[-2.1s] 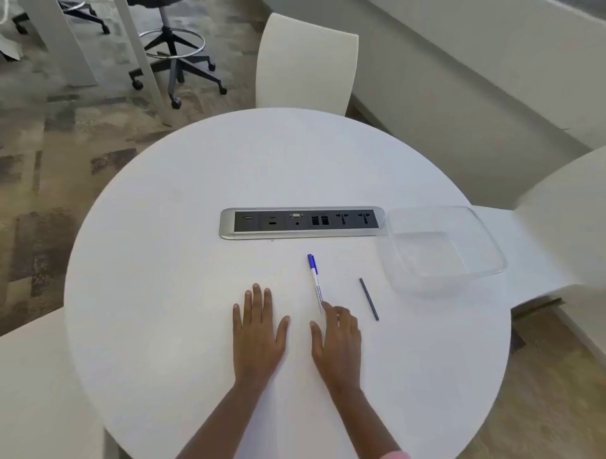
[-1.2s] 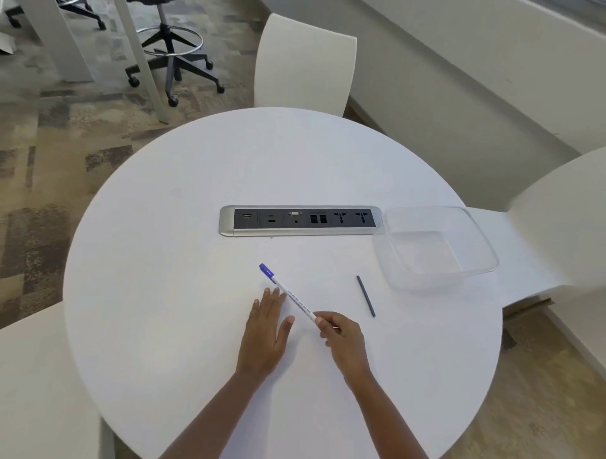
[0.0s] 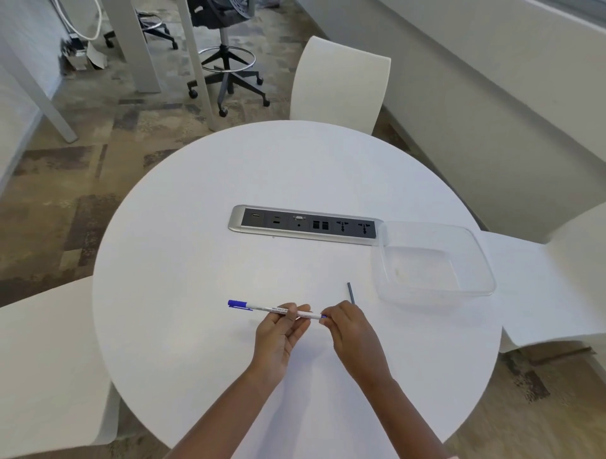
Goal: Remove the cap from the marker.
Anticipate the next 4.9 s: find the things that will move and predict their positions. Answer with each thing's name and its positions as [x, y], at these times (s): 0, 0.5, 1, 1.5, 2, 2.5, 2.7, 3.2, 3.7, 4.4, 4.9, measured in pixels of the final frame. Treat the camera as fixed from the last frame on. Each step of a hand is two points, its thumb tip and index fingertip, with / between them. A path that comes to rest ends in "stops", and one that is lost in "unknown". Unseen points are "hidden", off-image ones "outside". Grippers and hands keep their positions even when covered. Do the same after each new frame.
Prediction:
white marker with blue cap: [276, 310] [283, 308] [281, 298] [282, 294] [285, 292] [287, 294] [287, 292] [288, 293] [290, 293] [283, 288] [288, 287]
small blue end plug: [323, 316] [327, 311] [331, 306] hidden hidden hidden hidden hidden hidden [333, 299] [335, 299]
left hand: [294, 305]/[300, 306] [303, 307]/[305, 310] [301, 294]/[304, 295] [302, 289]/[306, 291] [306, 288]/[310, 291] [307, 289]/[312, 290] [310, 291]/[314, 293] [310, 289]/[313, 292] [309, 289]/[314, 291] [303, 286]/[306, 286] [306, 284]/[310, 285]
right hand: [325, 314]/[324, 320] [333, 321]/[327, 334] [328, 309]/[324, 312] [330, 300]/[332, 309] [333, 295]/[329, 313] [336, 305]/[342, 311] [335, 304]/[334, 316] [333, 299]/[331, 315] [339, 302]/[340, 312] [333, 307]/[333, 300] [337, 301]/[341, 306]

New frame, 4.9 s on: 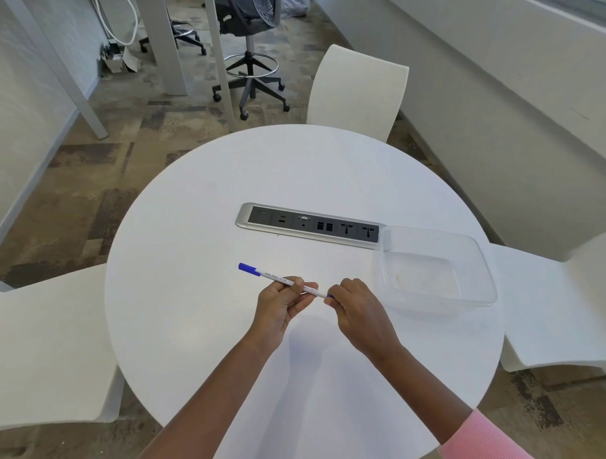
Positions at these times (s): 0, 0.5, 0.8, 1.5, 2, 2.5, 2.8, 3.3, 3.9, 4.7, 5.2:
right hand: [331, 297]/[334, 304] [328, 301]/[332, 312] [324, 296]/[323, 305] [329, 294]/[332, 315] [327, 285]/[326, 308] [328, 296]/[333, 306] [331, 293]/[333, 315] [328, 297]/[329, 299] [332, 289]/[331, 308] [329, 294]/[331, 298] [331, 292]/[336, 305]

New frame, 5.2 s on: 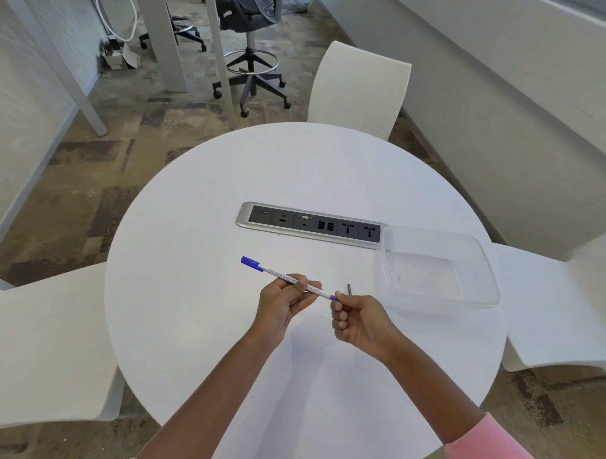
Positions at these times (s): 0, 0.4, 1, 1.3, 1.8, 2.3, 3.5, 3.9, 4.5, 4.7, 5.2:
right hand: [332, 294]/[337, 307] [329, 299]/[331, 300] [333, 296]/[337, 314] [328, 295]/[330, 310] [336, 299]/[337, 325] [333, 305]/[332, 307] [335, 308]/[338, 311] [336, 297]/[334, 322] [333, 303]/[333, 306] [333, 299]/[335, 307] [340, 293]/[344, 313]

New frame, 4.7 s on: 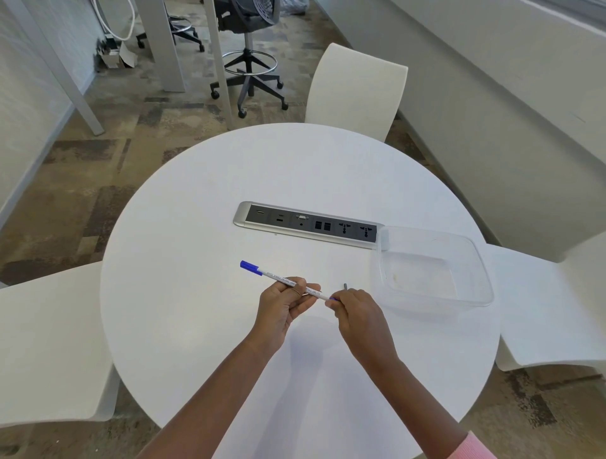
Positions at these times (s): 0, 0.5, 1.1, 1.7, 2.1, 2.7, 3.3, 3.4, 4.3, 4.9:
white marker with blue cap: [286, 282] [292, 278] [289, 276] [287, 273] [284, 275] [286, 277] [281, 277] [281, 275] [271, 274] [248, 273]
left hand: [304, 280]/[307, 281] [311, 278]/[315, 281] [307, 274]/[310, 276] [306, 272]/[310, 275] [302, 274]/[305, 276] [305, 276]/[309, 280] [299, 275]/[304, 277] [300, 275]/[305, 278] [289, 273]/[293, 272] [266, 272]/[270, 272]
right hand: [329, 297]/[331, 306] [336, 291]/[340, 311] [335, 294]/[335, 301] [340, 281]/[328, 310] [329, 294]/[333, 301] [331, 293]/[338, 309] [325, 296]/[329, 304] [328, 297]/[326, 308] [327, 302]/[328, 297] [343, 301]/[339, 305]

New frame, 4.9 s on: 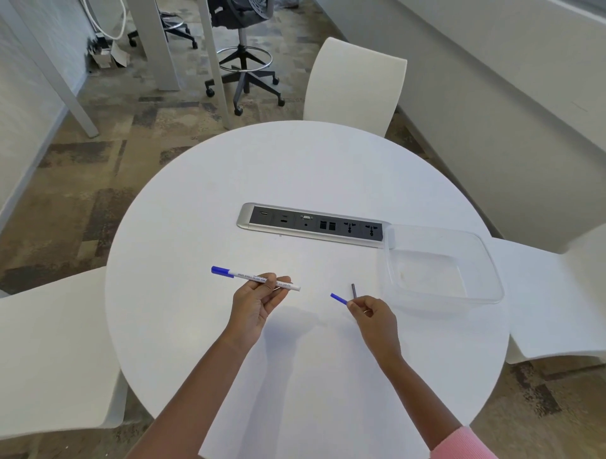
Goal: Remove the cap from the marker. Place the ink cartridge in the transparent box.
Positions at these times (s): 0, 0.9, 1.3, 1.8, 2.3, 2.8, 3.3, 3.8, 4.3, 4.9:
white marker with blue cap: [257, 278] [260, 289] [280, 283] [320, 296] [306, 290] [302, 295] [305, 292] [314, 261] [315, 307] [314, 312]
dark ink cartridge: hidden hidden hidden hidden hidden hidden [284, 300] [268, 292] [268, 323] [268, 323]
left hand: [274, 276]/[279, 277] [277, 289]/[282, 292] [296, 299]/[294, 301] [264, 292]/[255, 288] [262, 296]/[256, 281] stops
right hand: [352, 302]/[348, 307] [317, 306]/[311, 314] [286, 313]/[286, 315] [307, 297]/[301, 300] [300, 291]/[298, 289] [299, 297]/[299, 297] [301, 293]/[301, 291] [312, 259]/[311, 253] [314, 300]/[320, 304] [311, 309]/[324, 299]

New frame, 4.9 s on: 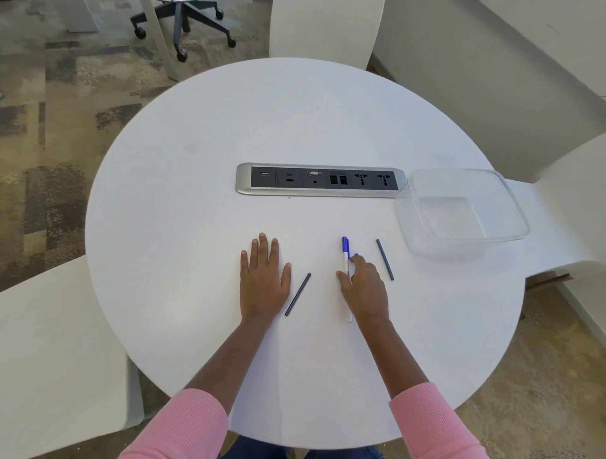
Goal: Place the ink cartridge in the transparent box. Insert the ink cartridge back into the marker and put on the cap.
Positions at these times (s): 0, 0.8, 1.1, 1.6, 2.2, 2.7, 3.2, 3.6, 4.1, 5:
white marker with blue cap: [347, 274] [350, 275] [350, 275] [350, 275] [350, 275] [350, 275] [350, 275] [350, 275] [348, 276] [310, 262]
dark ink cartridge: [298, 294] [294, 300] [315, 293] [430, 224] [440, 213] [437, 222] [458, 222] stops
left hand: [283, 266]/[270, 248] [282, 267]/[270, 251] [283, 266]/[270, 248] [287, 265]/[275, 251] [313, 262]/[298, 251] [313, 257]/[297, 247] [309, 265]/[297, 251] [308, 275]/[298, 262] [308, 282]/[300, 272] [318, 258]/[321, 258]
right hand: [342, 272]/[352, 259] [313, 297]/[307, 293] [334, 287]/[327, 287] [444, 225]/[441, 222] [450, 215]/[444, 211] [445, 226]/[440, 218] [445, 203]/[440, 201] [362, 265]/[359, 263] [351, 288]/[348, 272] [389, 264]/[384, 256]

